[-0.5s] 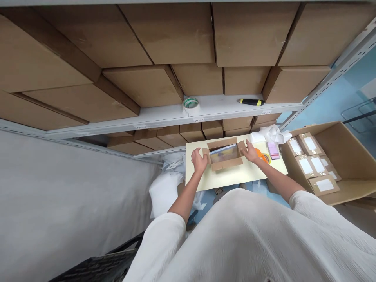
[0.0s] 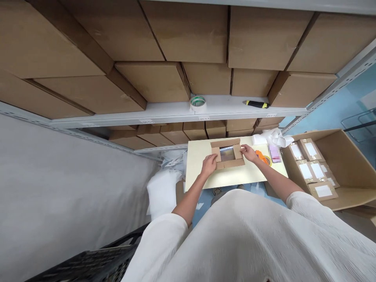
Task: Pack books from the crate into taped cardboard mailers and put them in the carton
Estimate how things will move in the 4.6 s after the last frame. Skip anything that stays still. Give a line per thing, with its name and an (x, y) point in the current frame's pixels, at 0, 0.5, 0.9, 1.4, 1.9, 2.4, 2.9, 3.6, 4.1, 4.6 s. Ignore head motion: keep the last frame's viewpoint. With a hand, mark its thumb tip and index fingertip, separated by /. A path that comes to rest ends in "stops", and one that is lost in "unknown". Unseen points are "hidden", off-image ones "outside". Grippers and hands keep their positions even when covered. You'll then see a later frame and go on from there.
orange and blue tape dispenser: (263, 158) (263, 158) (263, 158) (261, 157) (262, 159) (260, 155) (229, 149) (231, 147) (239, 143) (232, 148)
right hand: (242, 150)/(240, 146) (238, 145)/(239, 143) (240, 152)/(239, 150) (257, 161)/(259, 159) (257, 163)/(259, 161) (261, 157)/(261, 158) (235, 148)/(234, 147) (239, 153)/(240, 145) (246, 151)/(248, 141) (240, 154)/(240, 145)

